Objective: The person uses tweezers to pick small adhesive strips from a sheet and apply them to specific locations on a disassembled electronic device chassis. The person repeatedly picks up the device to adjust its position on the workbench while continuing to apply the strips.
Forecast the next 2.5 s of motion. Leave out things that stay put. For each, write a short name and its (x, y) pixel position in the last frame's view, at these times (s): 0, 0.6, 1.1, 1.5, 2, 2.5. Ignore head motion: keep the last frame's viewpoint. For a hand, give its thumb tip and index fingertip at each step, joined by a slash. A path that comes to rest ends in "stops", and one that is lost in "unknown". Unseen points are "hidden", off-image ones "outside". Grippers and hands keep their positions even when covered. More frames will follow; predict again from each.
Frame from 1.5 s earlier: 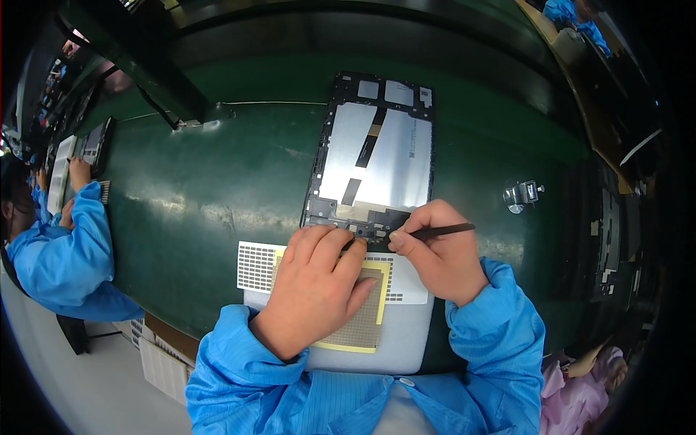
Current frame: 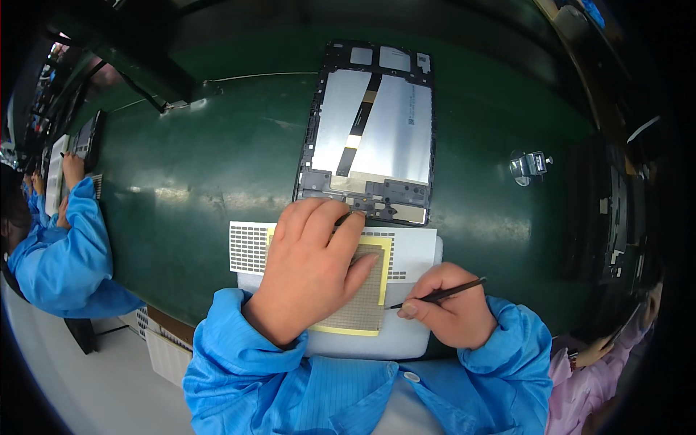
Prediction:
black tweezers: (438, 295) (453, 277) (408, 187) (404, 190) (408, 189) (414, 189)
right hand: (406, 311)/(416, 299) (428, 287)/(439, 276) (371, 197)/(383, 190) (369, 202)/(378, 195) (373, 202)/(384, 192) (377, 199)/(389, 191)

